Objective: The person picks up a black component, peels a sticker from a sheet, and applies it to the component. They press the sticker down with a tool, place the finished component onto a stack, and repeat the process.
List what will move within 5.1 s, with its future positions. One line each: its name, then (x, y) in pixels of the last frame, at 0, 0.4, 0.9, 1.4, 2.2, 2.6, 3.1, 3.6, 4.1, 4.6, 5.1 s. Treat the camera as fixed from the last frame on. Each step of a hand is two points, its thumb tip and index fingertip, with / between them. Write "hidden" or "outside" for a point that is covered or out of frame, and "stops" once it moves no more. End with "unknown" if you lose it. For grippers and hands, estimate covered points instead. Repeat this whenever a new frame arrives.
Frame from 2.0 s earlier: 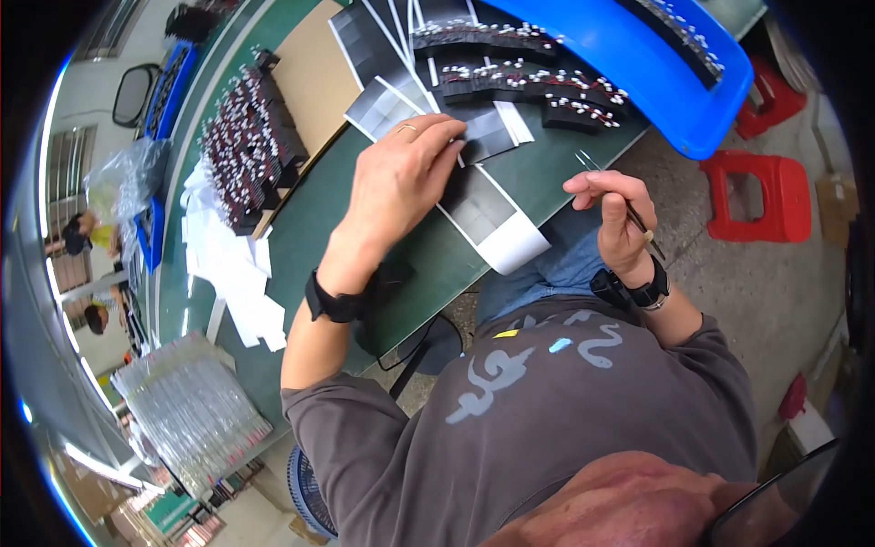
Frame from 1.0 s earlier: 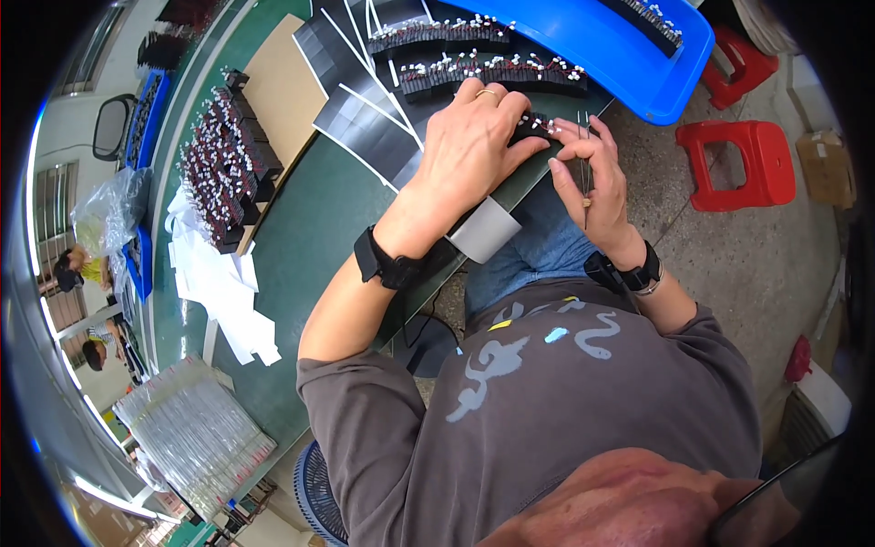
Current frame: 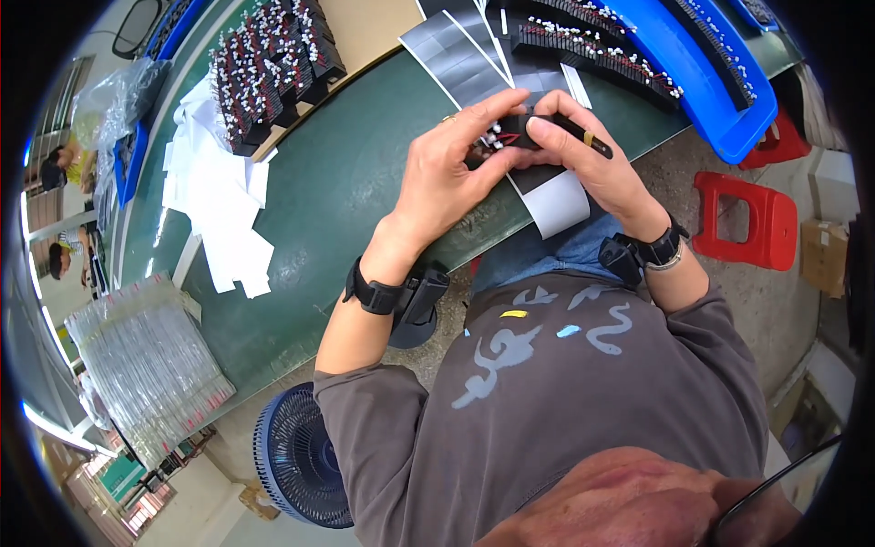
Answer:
black tweezers with yellow band: (571, 129) (573, 129) (640, 131) (612, 132) (622, 150) (627, 161) (621, 143) (637, 202) (642, 207) (645, 220) (651, 266)
stack of black wired components: (510, 134) (500, 124) (476, 108) (516, 120) (522, 122) (524, 124) (530, 130) (522, 125) (521, 124) (510, 122) (506, 123)
left hand: (524, 159)/(517, 90) (506, 145)/(500, 84) (482, 112)/(472, 66) (535, 139)/(525, 95) (538, 143)/(528, 102) (534, 147)/(529, 106) (542, 152)/(535, 107) (536, 146)/(530, 103) (533, 145)/(527, 104) (522, 139)/(515, 99) (518, 129)/(507, 92)
right hand: (537, 122)/(533, 123) (528, 116)/(525, 127) (606, 101)/(582, 100) (566, 135)/(579, 141) unknown

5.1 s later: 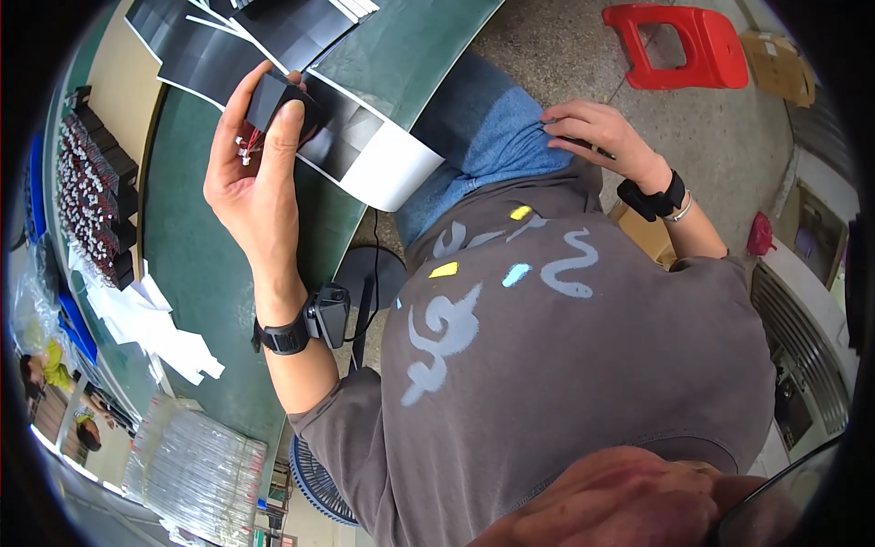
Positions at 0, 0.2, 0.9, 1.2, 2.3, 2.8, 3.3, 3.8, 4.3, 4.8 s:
black tweezers with yellow band: (580, 142) (577, 142) (587, 134) (671, 104) (570, 58) (564, 63) (558, 56) (580, 85) (569, 81) (549, 71)
right hand: (559, 144)/(555, 129) (556, 144)/(550, 132) (570, 133)/(558, 124) (655, 101)/(639, 82) (579, 22)/(547, 51) (601, 19)/(524, 64) (586, 12)/(507, 37) (562, 63)/(544, 89) (592, 38)/(545, 83) (526, 51)/(498, 82)

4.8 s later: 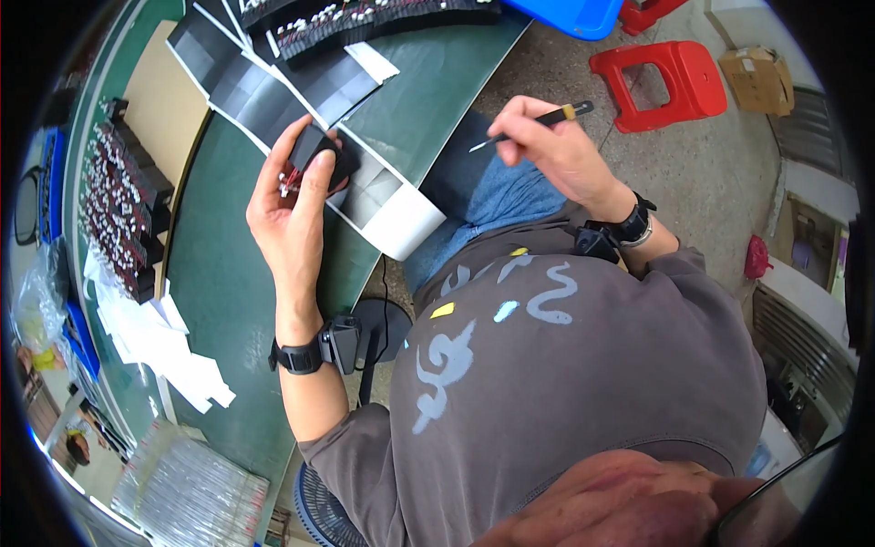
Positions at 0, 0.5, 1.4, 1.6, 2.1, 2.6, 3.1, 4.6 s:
black tweezers with yellow band: (536, 123) (460, 107) (449, 116) (465, 133) (400, 73) (403, 65) (398, 65) (415, 61)
stack of black wired components: (319, 155) (314, 145) (314, 145) (315, 143) (339, 149) (348, 148) (352, 150) (346, 156)
black square sticker: hidden (383, 184) (383, 184) (382, 183) (357, 134) (349, 144) stops
left hand: (329, 155)/(307, 121) (336, 154)/(308, 117) (340, 154)/(311, 116) (340, 153)/(312, 115) (361, 167)/(333, 128) (367, 168)/(342, 129) (369, 171)/(342, 130) (372, 174)/(343, 137)
right hand: (516, 107)/(495, 135) (423, 126)/(428, 130) (399, 149)/(417, 143) (409, 165)/(420, 158) (389, 50)/(396, 77) (375, 60)/(394, 86) (366, 67)/(391, 92) (387, 69)/(390, 86)

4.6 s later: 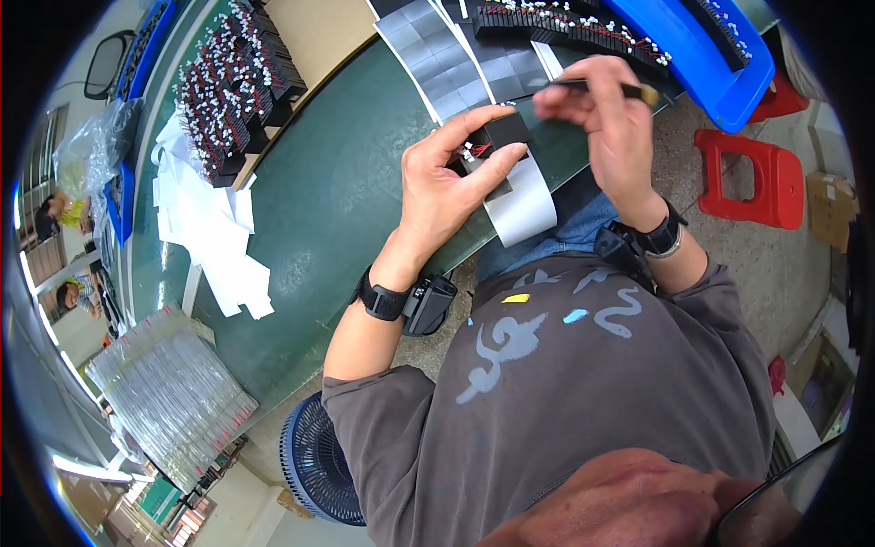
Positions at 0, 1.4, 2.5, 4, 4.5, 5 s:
black tweezers with yellow band: (602, 89) (567, 156) (575, 197) (584, 97) stops
stack of black wired components: (503, 135) (484, 110) (489, 110) (507, 129) stops
black square sticker: (496, 185) (496, 185) (493, 185) (511, 127) (509, 128) (507, 133)
left hand: (521, 161)/(506, 118) (497, 127)/(483, 91) (500, 127)/(488, 92) (510, 152)/(503, 109) (509, 154)/(502, 109) (516, 156)/(504, 110)
right hand: (578, 83)/(572, 98) (518, 160)/(524, 156) (517, 181)/(541, 185) (566, 71)/(565, 99) (562, 72)/(569, 102) (559, 72)/(568, 104)

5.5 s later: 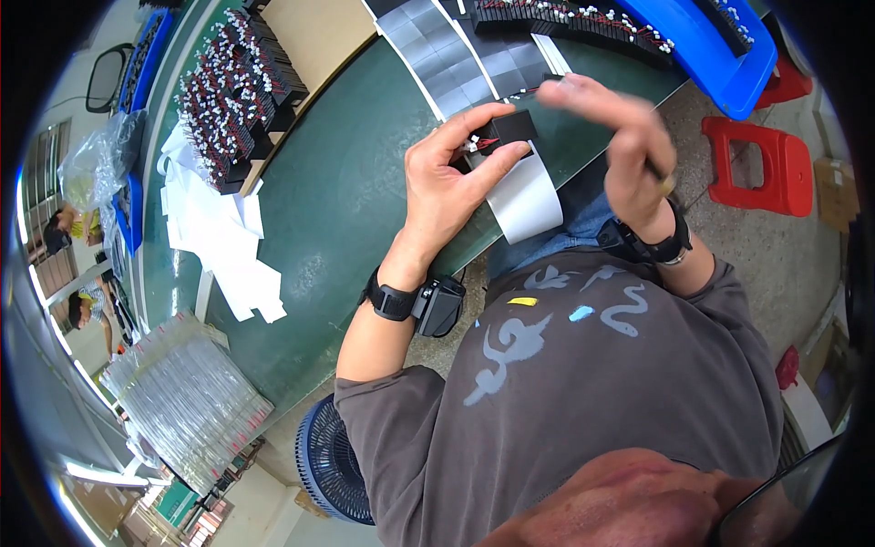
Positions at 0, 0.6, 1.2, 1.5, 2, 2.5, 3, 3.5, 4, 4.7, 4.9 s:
black tweezers with yellow band: (645, 157) (631, 127) (627, 122) (592, 130) (606, 149) (591, 131) (623, 142) (590, 138) (612, 117) (593, 94) (592, 93)
stack of black wired components: (510, 131) (497, 123) (483, 114) (491, 113) (491, 112) (492, 114) (507, 128) (493, 116) (506, 128) stops
black square sticker: hidden hidden (520, 162) (520, 162) (520, 162) (520, 162) (520, 162) (520, 162) (527, 146) (518, 127) (516, 128)
left hand: (519, 153)/(504, 113) (508, 144)/(496, 104) (497, 130)/(474, 97) (506, 133)/(484, 99) (505, 133)/(484, 99) (506, 134)/(484, 100) (514, 144)/(492, 107) (508, 137)/(485, 101) (510, 147)/(496, 109) (519, 154)/(505, 110) unknown
right hand: (594, 111)/(571, 107) (578, 104)/(580, 84) (578, 132)/(573, 130) (542, 138)/(557, 136) (544, 148)/(559, 148) (539, 140)/(555, 142) (577, 147)/(581, 139) (538, 140)/(557, 142) (583, 123)/(582, 140) (572, 83)/(566, 104) (570, 84)/(567, 105)

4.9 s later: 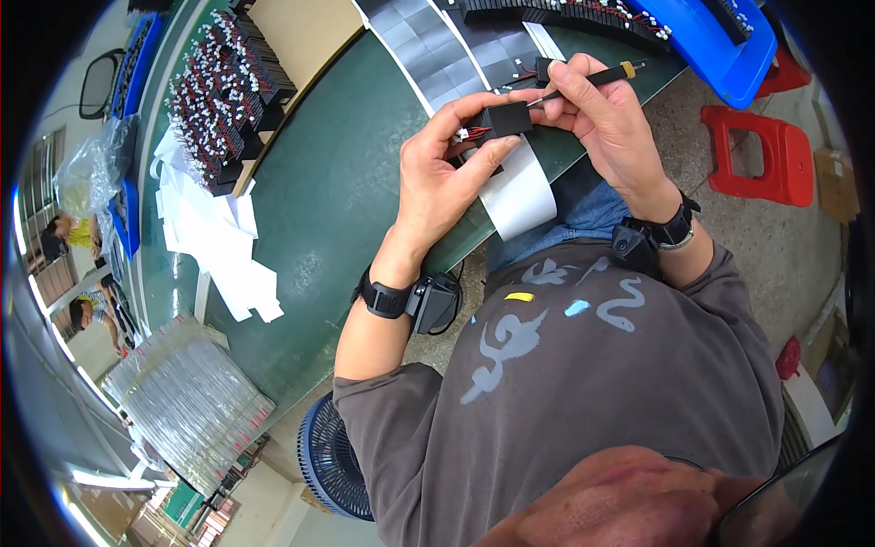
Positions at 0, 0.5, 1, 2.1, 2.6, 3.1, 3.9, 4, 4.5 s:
black tweezers with yellow band: (588, 82) (589, 85) (637, 147) (664, 118) (565, 134) (565, 148) (591, 180) (564, 137) (555, 138)
stack of black wired components: (506, 122) (504, 126) (504, 128) (479, 113) (470, 98) stops
right hand: (565, 73)/(562, 94) (558, 74)/(561, 97) (578, 116)/(567, 107) (620, 92)/(603, 86) (509, 136)/(525, 140) (504, 144)/(527, 149) (514, 176)/(535, 173) (513, 148)/(534, 153) (499, 141)/(524, 147)

